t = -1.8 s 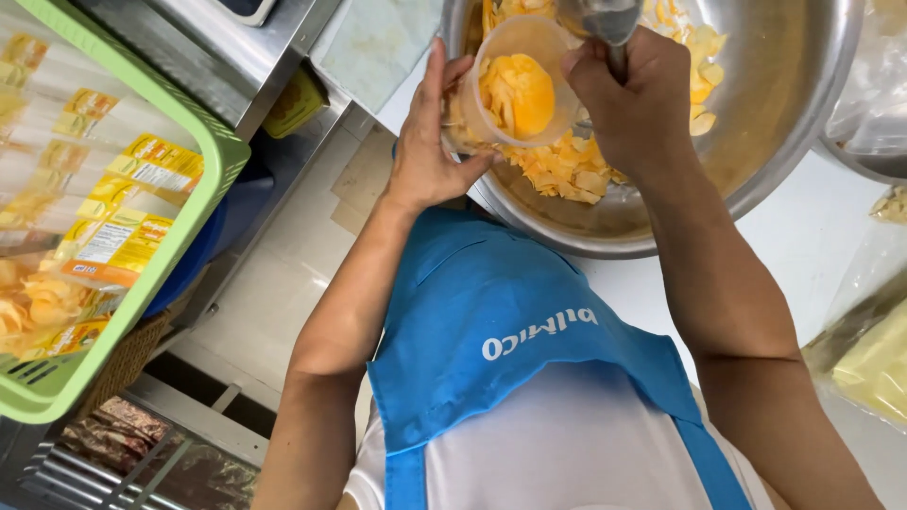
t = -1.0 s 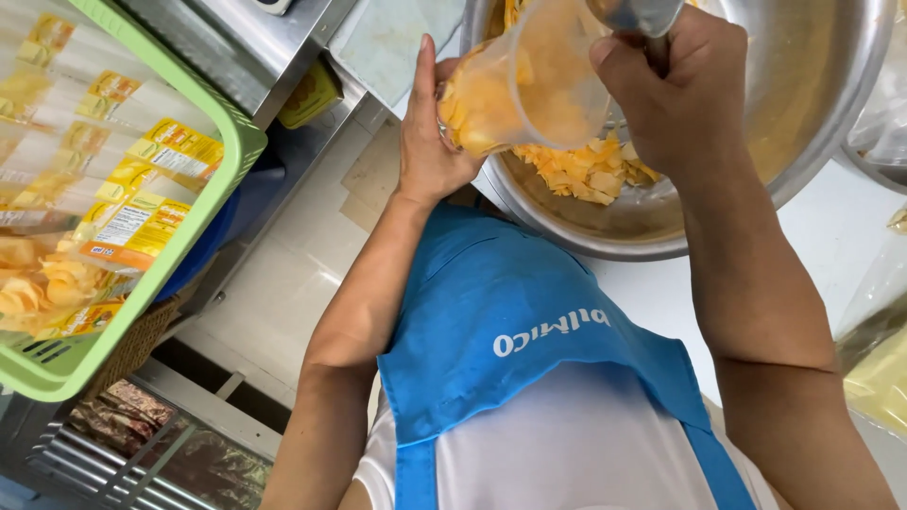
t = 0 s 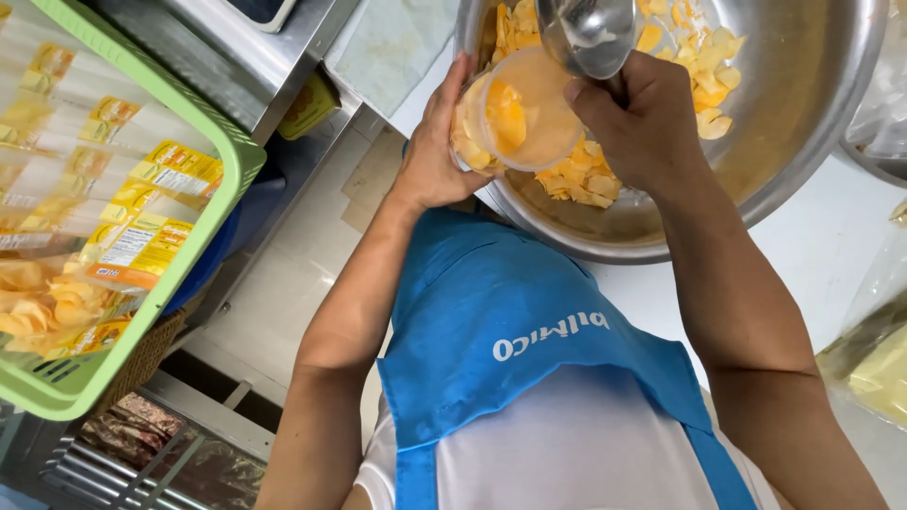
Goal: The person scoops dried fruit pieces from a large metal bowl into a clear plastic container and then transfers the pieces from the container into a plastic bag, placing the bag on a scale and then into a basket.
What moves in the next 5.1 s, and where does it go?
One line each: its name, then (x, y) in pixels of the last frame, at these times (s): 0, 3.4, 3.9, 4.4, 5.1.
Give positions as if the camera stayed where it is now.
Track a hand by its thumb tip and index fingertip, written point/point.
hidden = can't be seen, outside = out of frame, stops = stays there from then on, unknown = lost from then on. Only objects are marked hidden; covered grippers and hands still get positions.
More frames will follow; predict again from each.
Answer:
metal scoop: (588, 34) (777, 84) (876, 319) (820, 260) (584, 59)
clear plastic cup: (527, 111) (699, 74) (796, 276) (796, 276) hidden
clear plastic bag with yellow label: (472, 135) hidden hidden outside outside
right hand: (576, 84)/(618, 109) (722, 119)/(721, 119) (807, 299)/(799, 306) (777, 257)/(771, 270) (611, 97)/(604, 101)

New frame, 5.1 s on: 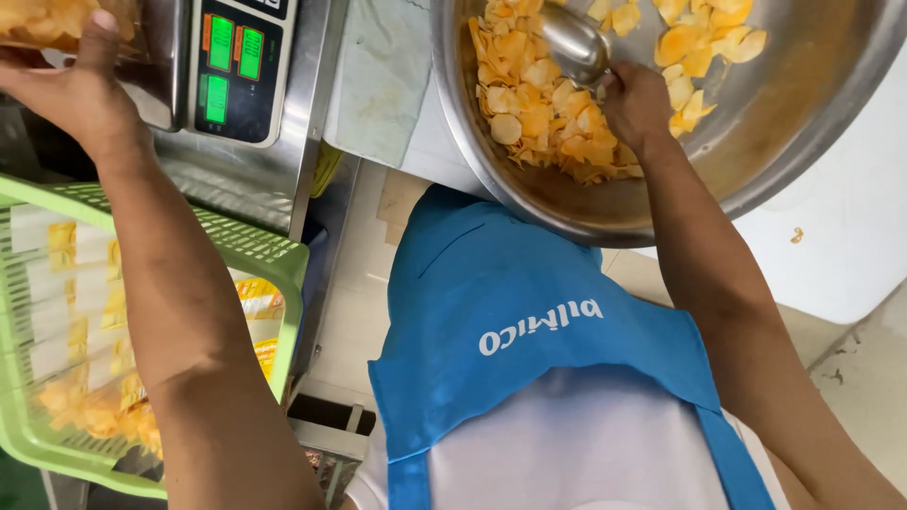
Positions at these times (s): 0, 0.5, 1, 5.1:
metal scoop: (570, 42) (550, 28) (586, 40) (522, 106)
clear plastic bag with yellow label: (64, 25) (89, 61) hidden (167, 415)
left hand: (102, 10)/(7, 2) (114, 38)/outside unknown
right hand: (611, 72)/(605, 75) (587, 52)/(587, 74) (631, 58)/(625, 70) (573, 138)/(570, 152)

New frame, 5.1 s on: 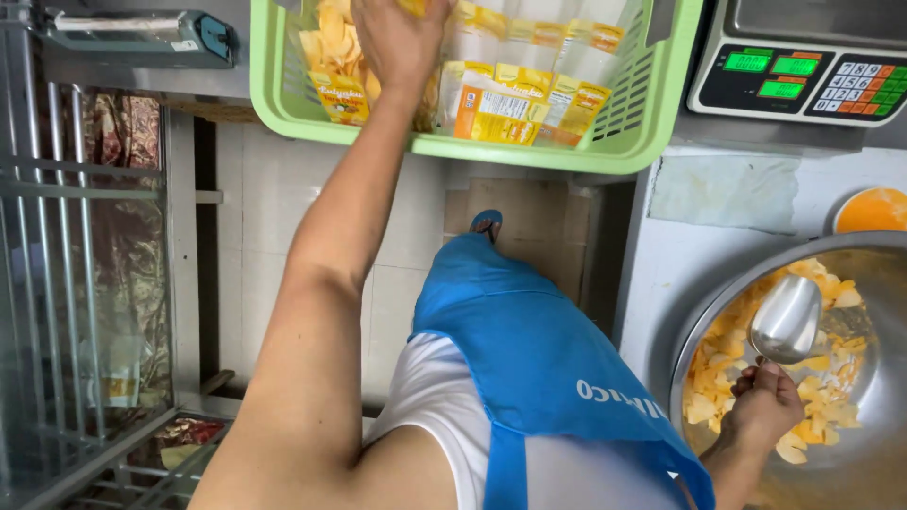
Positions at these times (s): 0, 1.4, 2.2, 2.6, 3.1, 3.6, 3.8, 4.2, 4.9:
metal scoop: (785, 319) (793, 359) outside outside outside outside (904, 382) (885, 376) (841, 401)
clear plastic cup: hidden hidden outside outside outside (858, 462) (838, 423) (794, 414) (791, 268)
clear plastic bag with yellow label: hidden hidden (800, 261) (903, 427) (869, 495) (773, 438) (731, 412) (719, 401) (787, 342)
left hand: outside outside (824, 227)/(823, 245) (872, 411)/(874, 428) (862, 483)/(865, 492) (830, 457)/(823, 467) (825, 443)/(863, 440) (773, 444)/(824, 375) (785, 334)/(833, 237)
right hand: (769, 365)/(755, 366) (762, 402)/(747, 405) outside outside outside (867, 452)/(865, 488) (831, 422)/(847, 464) (816, 414)/(819, 444) (825, 424)/(817, 430)

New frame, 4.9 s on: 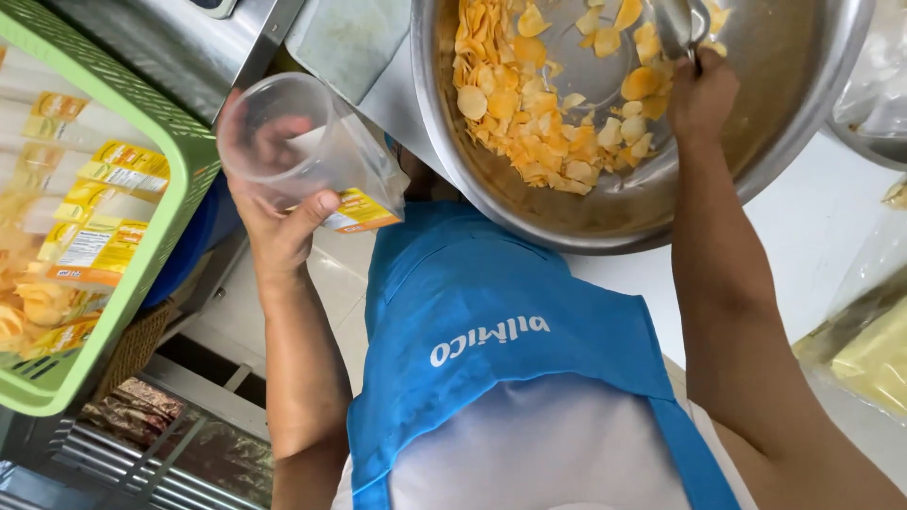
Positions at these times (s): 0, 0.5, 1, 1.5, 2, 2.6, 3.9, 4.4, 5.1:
metal scoop: (675, 21) (517, 62) (528, 138) (532, 133) (670, 108) (701, 21) (571, 104) (512, 139) (594, 80)
clear plastic cup: (288, 139) (309, 139) (321, 114) (400, 104) (536, 114) (508, 91) (433, 74) (436, 79) (531, 86)
clear plastic bag with yellow label: (361, 191) (366, 196) (372, 183) (379, 154) (424, 145) (472, 134) (416, 134) (415, 139) (448, 127)
left hand: (338, 198)/(240, 99) (353, 195)/(252, 100) (366, 172)/(257, 77) (427, 151)/(315, 63) (525, 147)/(499, 52) (518, 145)/(436, 47) (459, 128)/(347, 41) (463, 131)/(354, 39) (525, 138)/(475, 34)
right hand: (684, 59)/(686, 71) (562, 84)/(556, 74) (560, 165)/(557, 153) (600, 165)/(590, 152) (760, 111)/(744, 89) (819, 39)/(822, 55) (601, 141)/(596, 128) (559, 168)/(552, 171) (706, 83)/(720, 86)

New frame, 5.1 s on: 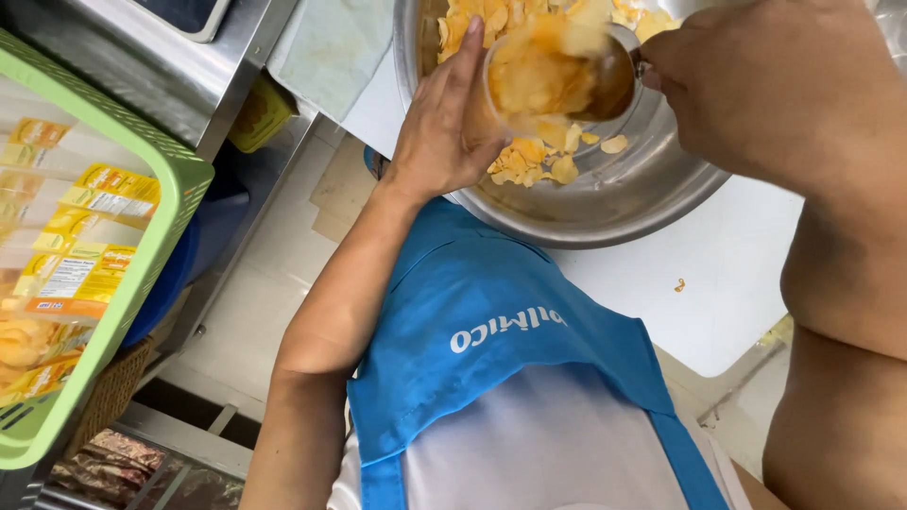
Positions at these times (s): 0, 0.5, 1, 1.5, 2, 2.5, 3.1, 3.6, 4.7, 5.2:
metal scoop: (578, 74) (637, 29) (559, 140) (510, 161) (655, 87) (614, 52) outside (537, 2) (490, 144) (656, 48)
clear plastic cup: (522, 82) (510, 78) (468, 77) (466, 79) (499, 90) (517, 77) (472, 69) (462, 64) (437, 77) (474, 82)
clear plastic bag with yellow label: (447, 124) (468, 116) (435, 117) (433, 124) (458, 130) (474, 117) (417, 121) (396, 109) (389, 117) (411, 109)
left hand: (516, 134)/(469, 34) (511, 119)/(443, 25) (479, 116)/(392, 32) (478, 122)/(389, 36) (502, 123)/(427, 34) (521, 120)/(443, 23) (468, 128)/(365, 27) (441, 128)/(340, 49) (433, 123)/(340, 53) (446, 126)/(361, 47)
right hand: (680, 68)/(692, 71) (737, 47)/(730, 23) (608, 166)/(600, 157) (553, 182)/(538, 178) (747, 93)/(725, 88) unknown

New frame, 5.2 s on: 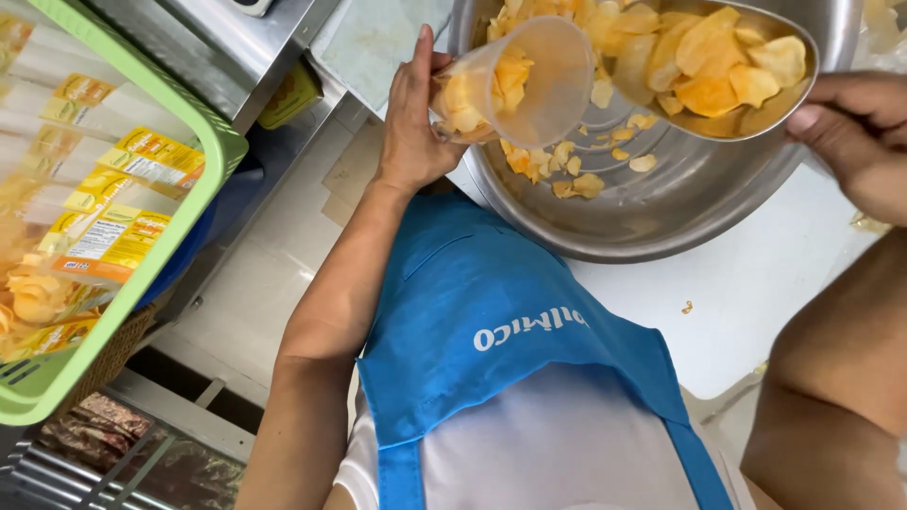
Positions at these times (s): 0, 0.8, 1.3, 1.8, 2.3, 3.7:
metal scoop: (716, 68) outside outside (674, 22) outside (725, 65)
clear plastic cup: (527, 82) (507, 72) (566, 33) (576, 78) (486, 22) (629, 74)
clear plastic bag with yellow label: (461, 102) (452, 105) (463, 71) (479, 38) (559, 48) outside
left hand: (490, 123)/(421, 34) (489, 132)/(424, 31) (478, 118)/(412, 23) (478, 110)/outside (538, 165)/outside outside
right hand: (779, 106)/(769, 86) (558, 48)/(617, 76) (639, 14)/(653, 61) (615, 97)/(618, 112) (584, 86)/(588, 103) (644, 110)/(648, 112)

